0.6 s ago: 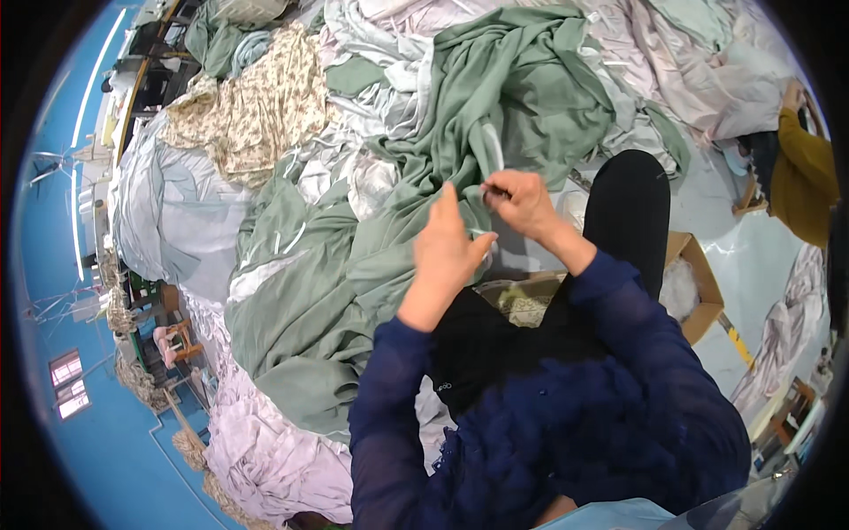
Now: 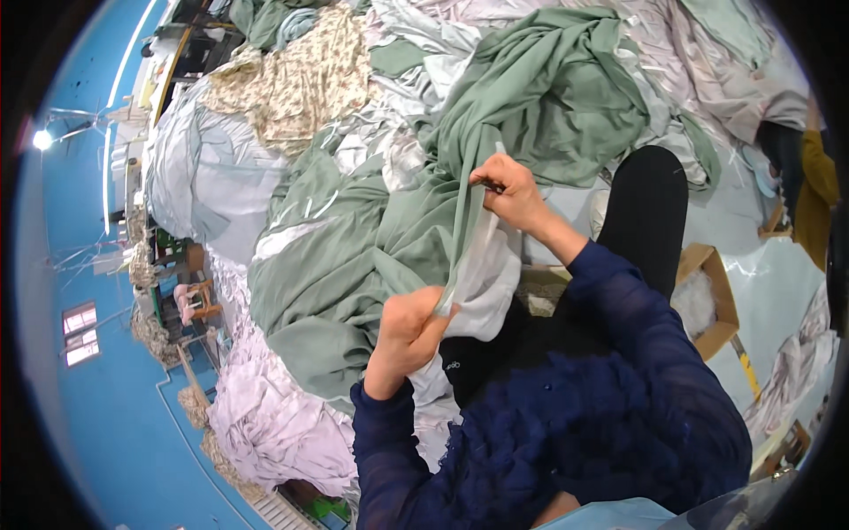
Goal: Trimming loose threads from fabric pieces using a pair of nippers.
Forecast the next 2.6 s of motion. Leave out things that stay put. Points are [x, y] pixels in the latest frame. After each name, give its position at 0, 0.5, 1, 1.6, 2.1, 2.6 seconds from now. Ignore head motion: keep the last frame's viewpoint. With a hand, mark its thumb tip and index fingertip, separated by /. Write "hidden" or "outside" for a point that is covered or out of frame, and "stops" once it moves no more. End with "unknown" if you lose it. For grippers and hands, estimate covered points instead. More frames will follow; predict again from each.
green fabric with white lining: [438, 225] [397, 216] [450, 186] [496, 221] [489, 214] [497, 210]
small black thread nippers: [492, 187] [663, 143] hidden [673, 224] [604, 208] [677, 222]
left hand: [450, 306]/[453, 300] [225, 354]/[216, 321] [309, 239]/[305, 231] [421, 265]/[409, 279] [428, 259]/[415, 274] [428, 256]/[423, 267]
right hand: [485, 195]/[477, 181] [570, 50]/[562, 37] unknown

